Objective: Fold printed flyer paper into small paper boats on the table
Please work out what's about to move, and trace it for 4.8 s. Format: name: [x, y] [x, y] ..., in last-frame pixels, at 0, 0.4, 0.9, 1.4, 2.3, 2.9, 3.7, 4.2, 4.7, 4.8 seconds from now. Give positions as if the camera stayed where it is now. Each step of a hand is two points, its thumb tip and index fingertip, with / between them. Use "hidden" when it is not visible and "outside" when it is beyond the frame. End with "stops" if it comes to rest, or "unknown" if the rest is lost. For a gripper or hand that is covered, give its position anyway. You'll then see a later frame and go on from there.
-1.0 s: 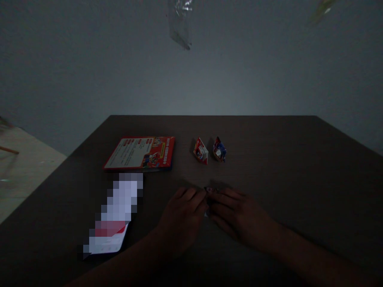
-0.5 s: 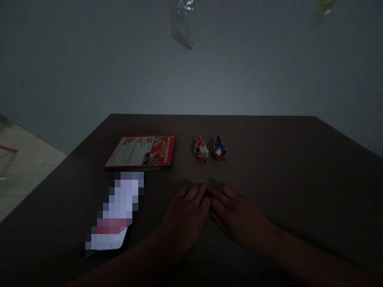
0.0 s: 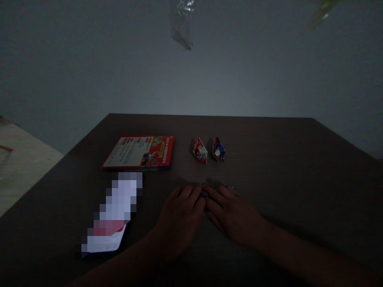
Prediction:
partly folded colorful flyer: [206, 198] [205, 198] [210, 200] [210, 200] [211, 207] [207, 199] [206, 198] [208, 192] [208, 188] [209, 188]
left hand: [201, 208]/[205, 201] [200, 208]/[205, 200] [200, 208]/[205, 203] [209, 216]/[206, 202] [210, 213]/[208, 198] [194, 198]/[196, 201] [192, 216]/[199, 204] [193, 207]/[200, 201] [193, 202]/[198, 198] [195, 205]/[201, 200]
right hand: [209, 212]/[203, 203] [208, 212]/[203, 201] [222, 210]/[218, 198] [227, 214]/[227, 195] [221, 206]/[214, 201] [218, 225]/[210, 212] [212, 218]/[206, 211] [216, 210]/[211, 210] [217, 198]/[219, 208] [216, 197]/[220, 208]

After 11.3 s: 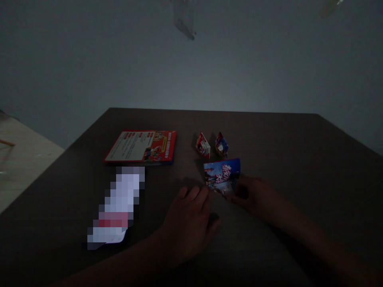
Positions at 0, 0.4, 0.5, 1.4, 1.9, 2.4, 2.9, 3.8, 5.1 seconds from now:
partly folded colorful flyer: [220, 178] [223, 183] [224, 183] [229, 194] [227, 210] [227, 211] [222, 203] [222, 198] [218, 190]
left hand: [220, 218]/[215, 196] [220, 218]/[217, 191] [220, 217]/[217, 190] [212, 204]/[209, 199] [203, 196]/[210, 195] [208, 199]/[212, 197] [203, 213]/[213, 202] [207, 203]/[205, 204] [208, 198]/[202, 199]
right hand: [230, 196]/[237, 197] [232, 197]/[239, 199] [233, 197]/[240, 199] [237, 184]/[235, 183] [245, 199]/[236, 197] [237, 202]/[224, 197] [233, 214]/[221, 204] [228, 208]/[219, 201] [224, 197]/[223, 193]

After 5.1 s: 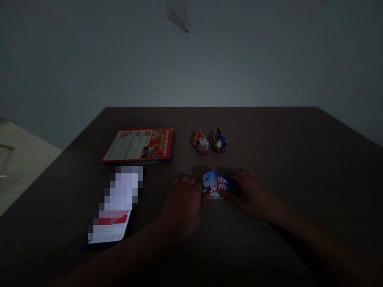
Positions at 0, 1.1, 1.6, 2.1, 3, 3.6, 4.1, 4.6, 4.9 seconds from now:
partly folded colorful flyer: [217, 186] [217, 185] [217, 185] [217, 185] [217, 186] [214, 184] [212, 186] [210, 181] [210, 174]
left hand: [207, 193]/[201, 195] [210, 195]/[202, 194] [210, 195]/[201, 194] [210, 194]/[201, 196] [210, 195]/[200, 195] [204, 195]/[198, 199] [198, 195]/[193, 200] [199, 194]/[196, 187] [198, 191]/[200, 190]
right hand: [223, 192]/[222, 188] [217, 193]/[220, 185] [219, 193]/[222, 186] [223, 193]/[230, 193] [237, 194]/[240, 197] [219, 194]/[228, 198] [219, 194]/[228, 199] [218, 190]/[225, 192] [224, 185]/[224, 179]

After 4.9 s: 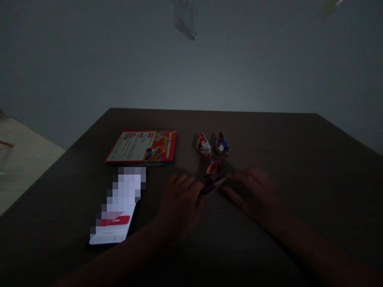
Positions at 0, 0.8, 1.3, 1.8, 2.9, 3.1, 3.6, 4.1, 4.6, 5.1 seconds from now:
partly folded colorful flyer: [214, 178] [218, 189] [221, 181] [221, 182] [222, 180] stops
left hand: [201, 194]/[203, 193] [207, 203]/[209, 198] [206, 202]/[208, 196] [205, 198]/[208, 193] [217, 212]/[219, 188] [217, 211]/[218, 188] [213, 209]/[213, 190] [213, 207]/[211, 189] [213, 207]/[213, 190] [215, 208]/[216, 192]
right hand: [227, 189]/[227, 183] [224, 207]/[217, 202] [221, 201]/[217, 201] [225, 191]/[223, 196] [226, 183]/[223, 184] stops

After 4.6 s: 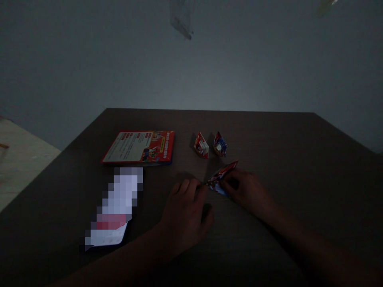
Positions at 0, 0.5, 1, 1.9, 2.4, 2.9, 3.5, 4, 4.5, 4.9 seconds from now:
left hand: [210, 207]/[210, 190] [213, 208]/[214, 192] [212, 205]/[212, 191] [212, 205]/[211, 191] [213, 206]/[213, 192] [212, 205]/[213, 193] [212, 206]/[215, 195] [212, 209]/[218, 197] [213, 213]/[221, 200] [208, 213]/[216, 199]
right hand: [223, 181]/[221, 184] [223, 182]/[222, 184] [224, 182]/[222, 184] [223, 181]/[222, 184] [223, 182]/[222, 184] [223, 182]/[222, 185] [223, 182]/[222, 184] [224, 183]/[222, 184] [223, 185]/[223, 184] [220, 192]/[224, 184]

